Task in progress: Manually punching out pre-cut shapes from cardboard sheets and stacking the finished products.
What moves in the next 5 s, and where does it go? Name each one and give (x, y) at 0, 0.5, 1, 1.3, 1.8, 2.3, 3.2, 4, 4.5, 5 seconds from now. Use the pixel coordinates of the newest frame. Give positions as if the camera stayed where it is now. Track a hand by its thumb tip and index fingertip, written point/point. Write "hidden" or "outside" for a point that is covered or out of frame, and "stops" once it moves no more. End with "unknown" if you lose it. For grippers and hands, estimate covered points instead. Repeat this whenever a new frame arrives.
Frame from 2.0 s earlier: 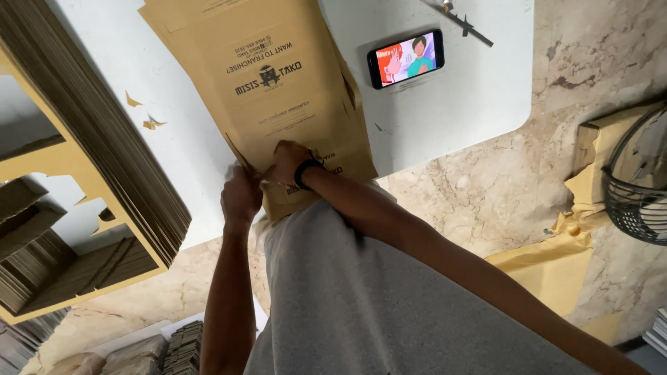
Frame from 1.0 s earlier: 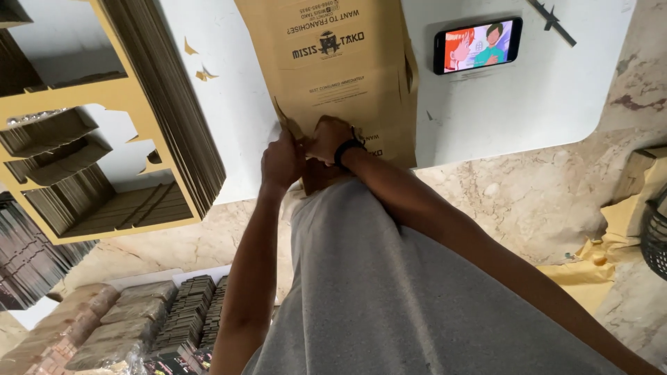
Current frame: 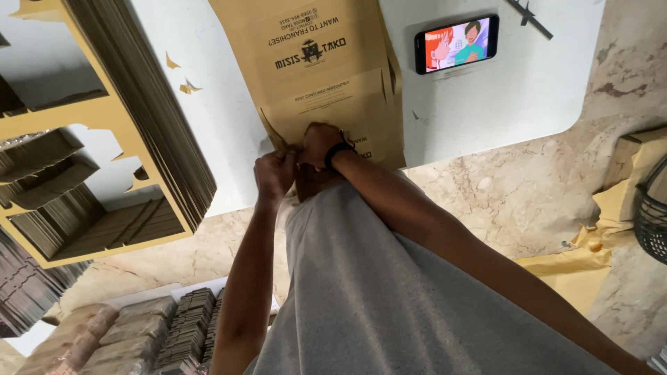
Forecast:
left hand: (294, 150)/(294, 161) (299, 151)/(289, 166) (296, 143)/(284, 162) (299, 150)/(292, 162) (308, 150)/(295, 155) (287, 134)/(278, 130) (275, 129)/(275, 136) (303, 179)/(263, 151) (373, 89)/(332, 57) (388, 121)/(344, 78)
right hand: (298, 157)/(310, 162) (305, 154)/(314, 160) (300, 155)/(308, 161) (310, 163)/(316, 159) (301, 149)/(316, 155) (311, 168)/(318, 160) (304, 166)/(318, 165) (390, 123)/(380, 126) (383, 130)/(389, 131) (395, 119)/(399, 119)

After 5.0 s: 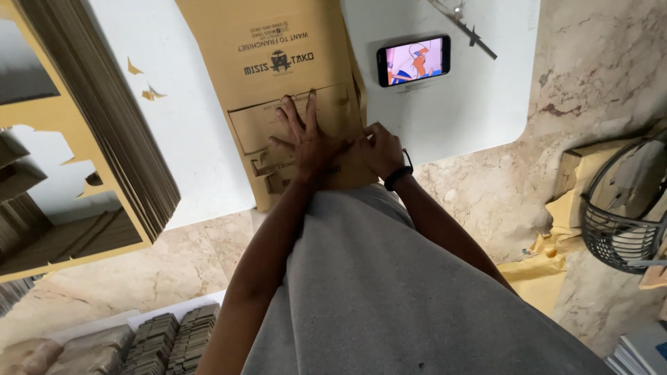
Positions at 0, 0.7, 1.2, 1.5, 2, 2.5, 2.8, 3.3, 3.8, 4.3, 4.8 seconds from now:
bunch of printed cardboard cutouts: (298, 146) (299, 146) (298, 146) (298, 146) (299, 144) (308, 144) (305, 121) (308, 116) (307, 109) (312, 115) (357, 210)
left hand: (354, 135)/(310, 94) (335, 137)/(318, 96) (331, 132)/(319, 99) (334, 135)/(318, 97) (338, 161)/(328, 108) (329, 204)/(325, 179) (316, 123)/(307, 119) (322, 112)/(309, 118) (310, 106)/(303, 112) (320, 109)/(306, 113) (383, 258)/(365, 186)
right hand: (361, 134)/(365, 134) (350, 135)/(356, 148) (336, 143)/(354, 153) (337, 140)/(345, 134) (354, 131)/(348, 137) (365, 122)/(351, 132) (338, 131)/(341, 120) (336, 110)/(355, 101) (346, 96)/(347, 91) (338, 112)/(343, 98) (401, 196)/(388, 200)

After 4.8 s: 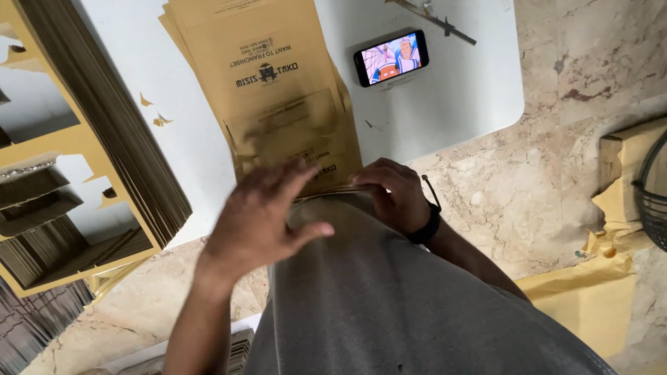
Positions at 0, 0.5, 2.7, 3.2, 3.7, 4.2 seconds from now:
bunch of printed cardboard cutouts: (323, 194) (267, 164) outside hidden hidden hidden
bunch of printed cardboard cutouts: (295, 144) hidden (299, 150) (291, 154) (292, 152) (261, 120)
left hand: (338, 229)/(318, 164) (221, 170)/(219, 172) (307, 193)/(307, 188) (309, 189)/(304, 186) (307, 197)/(305, 190) (247, 126)/(247, 123)
right hand: (366, 176)/(352, 181) (372, 138)/(375, 90) outside (478, 85)/(472, 86) (397, 173)/(396, 173) (327, 160)/(323, 144)

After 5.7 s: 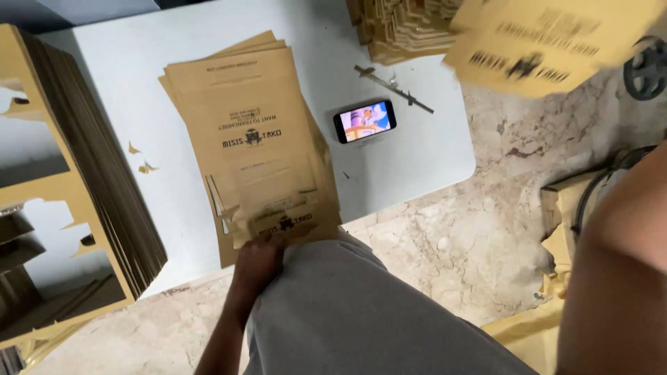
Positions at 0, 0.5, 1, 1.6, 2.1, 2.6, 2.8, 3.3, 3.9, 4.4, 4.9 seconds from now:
bunch of die-cut cardboard sheets: (255, 151) (255, 151) (263, 136) (273, 143) (273, 151) (280, 159) (296, 143) (302, 143) (298, 135) (261, 144) (268, 152)
left hand: (284, 248)/(280, 245) (293, 244)/(291, 242) (281, 207)/(286, 200) (298, 223)/(298, 219) (294, 249)/(294, 242) (314, 233)/(311, 229) (309, 196)/(312, 174) (439, 332)/(313, 139) outside/(148, 137) (218, 134)/(224, 137) (229, 224)/(225, 219)

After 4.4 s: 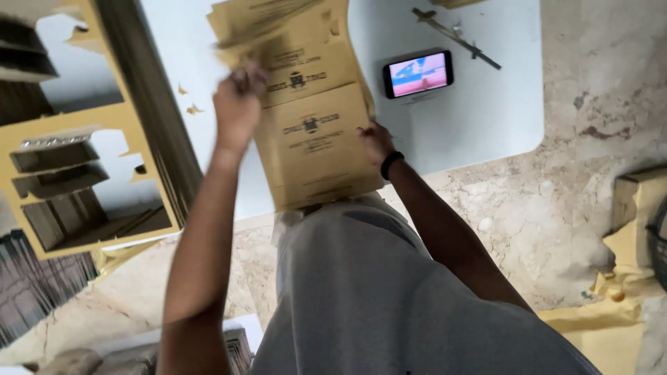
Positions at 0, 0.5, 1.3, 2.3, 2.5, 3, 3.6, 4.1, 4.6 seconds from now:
bunch of die-cut cardboard sheets: (302, 96) (311, 106) (309, 109) (311, 110) (310, 110) (316, 119) (315, 121) (321, 133) (315, 131)
left hand: (257, 75)/(263, 79) (265, 174)/(261, 169) (267, 142)/(263, 147) (268, 153)/(264, 160) (270, 152)/(264, 156) (261, 157)/(254, 164) (254, 155)/(209, 140) (265, 161)/(246, 147) (257, 158)/(212, 144)
right hand: (354, 130)/(359, 131) (359, 137)/(362, 134) (276, 140)/(285, 155) (275, 145)/(285, 160) (276, 144)/(285, 160) (360, 124)/(376, 114) (371, 127)/(415, 110) (371, 133)/(380, 108) (374, 126)/(373, 123)

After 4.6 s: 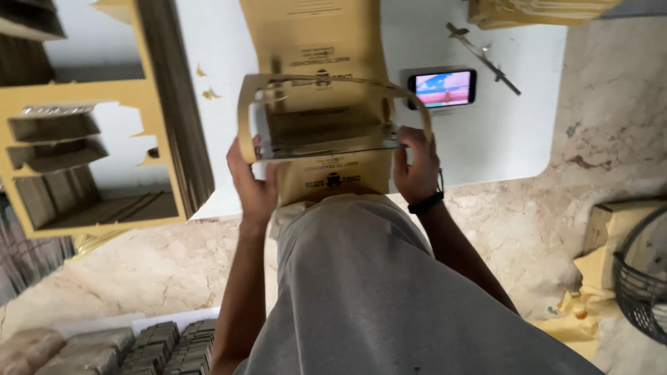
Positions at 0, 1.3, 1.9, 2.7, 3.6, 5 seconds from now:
bunch of die-cut cardboard sheets: (331, 135) (330, 121) (324, 105) stops
left hand: (277, 160)/(235, 141) (272, 163)/(268, 178) (277, 152)/(275, 160) (285, 152)/(281, 155) (279, 174)/(272, 164) (309, 170)/(292, 167)
right hand: (400, 142)/(400, 138) (394, 116)/(396, 89) (287, 141)/(297, 156) (291, 140)/(298, 151) (295, 166)/(306, 183) (304, 182)/(311, 182)

